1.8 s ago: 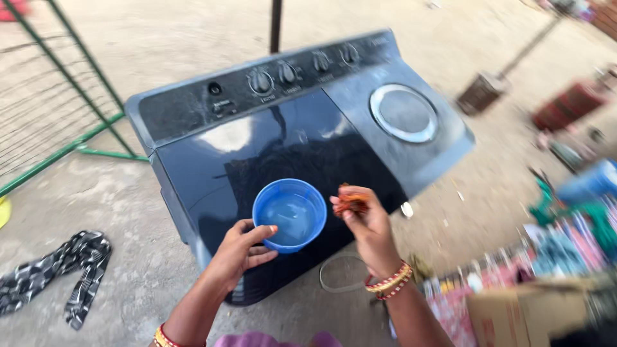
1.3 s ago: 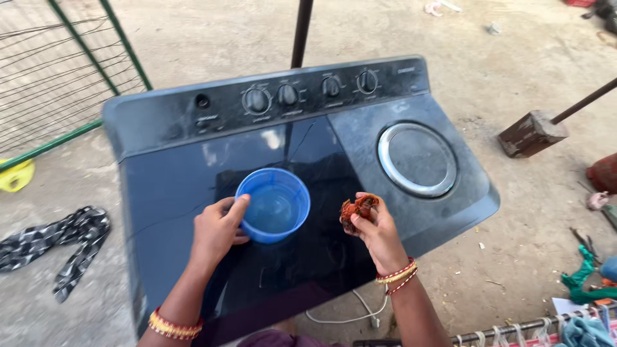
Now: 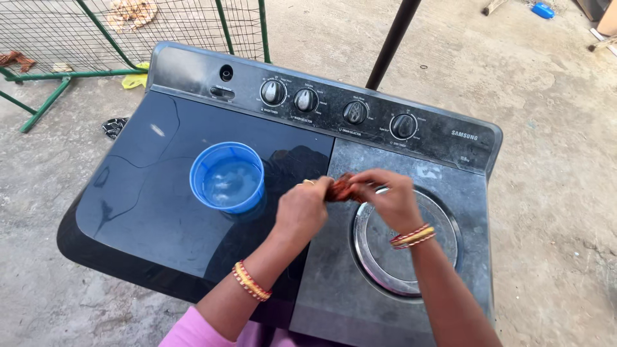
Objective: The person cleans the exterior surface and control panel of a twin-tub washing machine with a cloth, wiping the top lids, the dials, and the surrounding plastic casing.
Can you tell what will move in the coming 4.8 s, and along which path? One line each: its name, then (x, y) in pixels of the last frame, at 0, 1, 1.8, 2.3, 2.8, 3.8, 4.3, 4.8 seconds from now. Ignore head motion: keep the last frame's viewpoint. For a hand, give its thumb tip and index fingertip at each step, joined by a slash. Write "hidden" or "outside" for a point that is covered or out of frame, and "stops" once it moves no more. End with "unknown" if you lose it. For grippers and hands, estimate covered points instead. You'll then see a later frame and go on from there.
orange-red cleaning cloth: (342, 190) (350, 179) (358, 146) (451, 172) (454, 167) (376, 187) (356, 147) (370, 89)
left hand: (323, 195)/(330, 183) (340, 173)/(343, 167) (351, 184)/(332, 149) (356, 182)/(341, 153) (358, 183)/(339, 150) (334, 166)/(339, 158) (338, 165)/(333, 151) (342, 160)/(333, 142)
right hand: (356, 187)/(353, 181) (540, 185)/(547, 169) (326, 164)/(340, 138) (408, 172)/(441, 160) (400, 166)/(433, 153) (388, 162)/(395, 162) (339, 172)/(359, 142) (344, 110)/(380, 78)

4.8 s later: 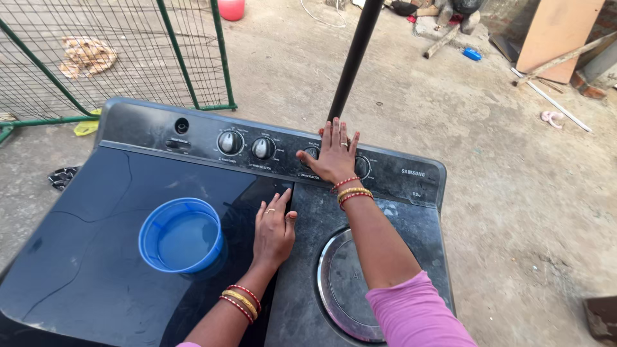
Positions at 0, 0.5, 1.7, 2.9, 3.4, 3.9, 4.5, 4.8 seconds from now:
orange-red cleaning cloth: (322, 133) (319, 178) (336, 165) hidden hidden (353, 153) (332, 156) (323, 157)
left hand: (296, 209)/(287, 190) (304, 213)/(276, 186) (314, 222)/(289, 189) (325, 225)/(304, 185) (328, 223)/(299, 182) (321, 212)/(286, 174) (279, 207)/(253, 177) (279, 210)/(265, 179)
right hand: (297, 155)/(330, 123) (296, 210)/(319, 176) (298, 193)/(335, 161) (377, 174)/(406, 152) (385, 164)/(422, 150) (295, 137)/(324, 133) (255, 146)/(280, 124) (305, 160)/(331, 134)

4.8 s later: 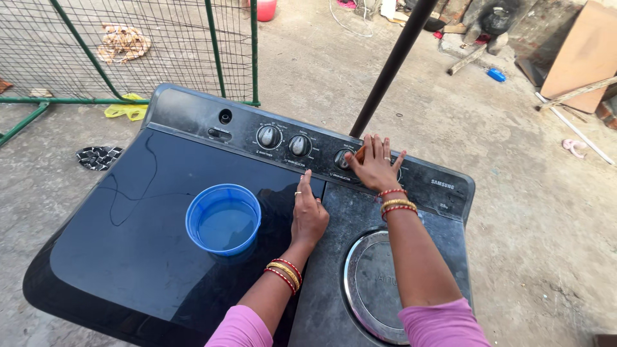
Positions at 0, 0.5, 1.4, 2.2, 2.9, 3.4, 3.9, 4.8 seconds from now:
orange-red cleaning cloth: (360, 154) (330, 178) (319, 125) (345, 190) (440, 217) (367, 187) (453, 216) (462, 260)
left hand: (316, 200)/(306, 169) (322, 189)/(305, 172) (330, 188)/(295, 166) (350, 197)/(325, 170) (370, 229)/(353, 191) (363, 220)/(347, 187) (367, 221)/(347, 183) (378, 222)/(369, 190)
right hand: (343, 155)/(368, 133) (317, 208)/(326, 178) (290, 168)/(312, 130) (330, 223)/(343, 189) (402, 231)/(441, 213) (348, 216)/(364, 188) (431, 218)/(462, 203) (453, 257)/(480, 253)

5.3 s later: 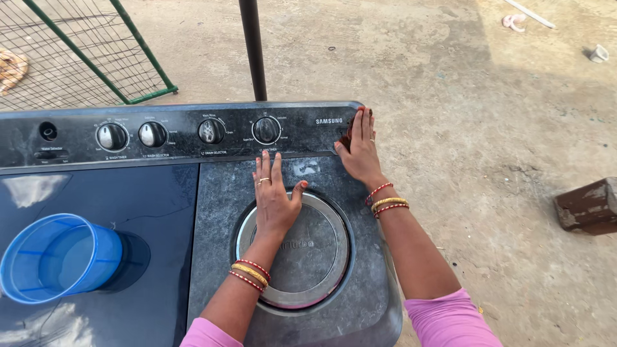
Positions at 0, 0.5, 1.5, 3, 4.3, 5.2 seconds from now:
orange-red cleaning cloth: (349, 135) (317, 105) (322, 213) (331, 225) (284, 271) (278, 224)
left hand: (305, 182)/(276, 154) (304, 182)/(275, 159) (251, 220)/(246, 205) (273, 278)/(262, 262) (239, 305)/(215, 269) (248, 298)/(200, 261)
right hand: (336, 146)/(361, 113) (302, 145)/(307, 109) (330, 226)/(315, 206) (339, 219)/(327, 219) (237, 315)/(222, 274) (226, 254)/(223, 205)

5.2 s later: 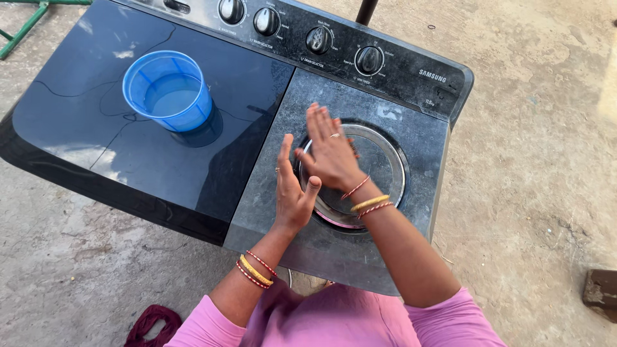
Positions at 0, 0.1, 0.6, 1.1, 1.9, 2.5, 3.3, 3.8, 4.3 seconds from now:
orange-red cleaning cloth: (351, 147) (344, 151) (311, 171) hidden hidden hidden hidden hidden hidden
left hand: (318, 181)/(284, 139) (314, 181)/(281, 138) (312, 184)/(284, 146) (309, 180)/(278, 149) (225, 199)/(209, 167) (231, 182)/(220, 163) (224, 174)/(221, 148) (323, 199)/(298, 165) (335, 198)/(308, 165)
right hand: (297, 151)/(312, 108) (285, 176)/(287, 132) (314, 179)/(311, 161) (298, 141)/(309, 105) (242, 251)/(231, 204) (259, 98)/(271, 66) (219, 213)/(213, 168) (291, 161)/(295, 125) (394, 151)/(418, 124)

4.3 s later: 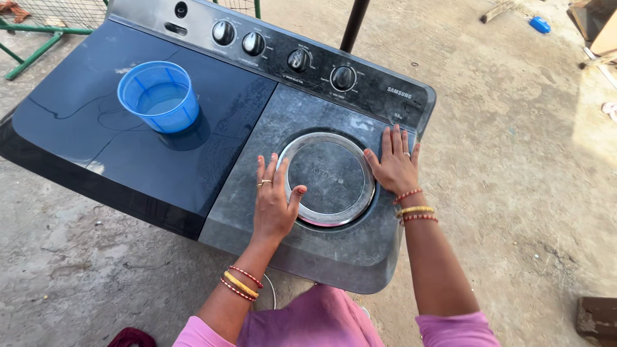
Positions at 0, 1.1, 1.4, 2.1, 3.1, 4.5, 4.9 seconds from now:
orange-red cleaning cloth: hidden (282, 101) (320, 95) (402, 149) (421, 119) (415, 141) (414, 132)
left hand: (307, 188)/(283, 158) (324, 197)/(294, 157) (324, 197)/(293, 159) (384, 229)/(365, 176) (401, 219)/(384, 170) stops
right hand: (367, 151)/(389, 128) (279, 123)/(270, 102) (300, 120)/(314, 96) (390, 169)/(397, 151) (423, 123)/(426, 115) (417, 142)/(417, 138) (418, 133)/(418, 127)

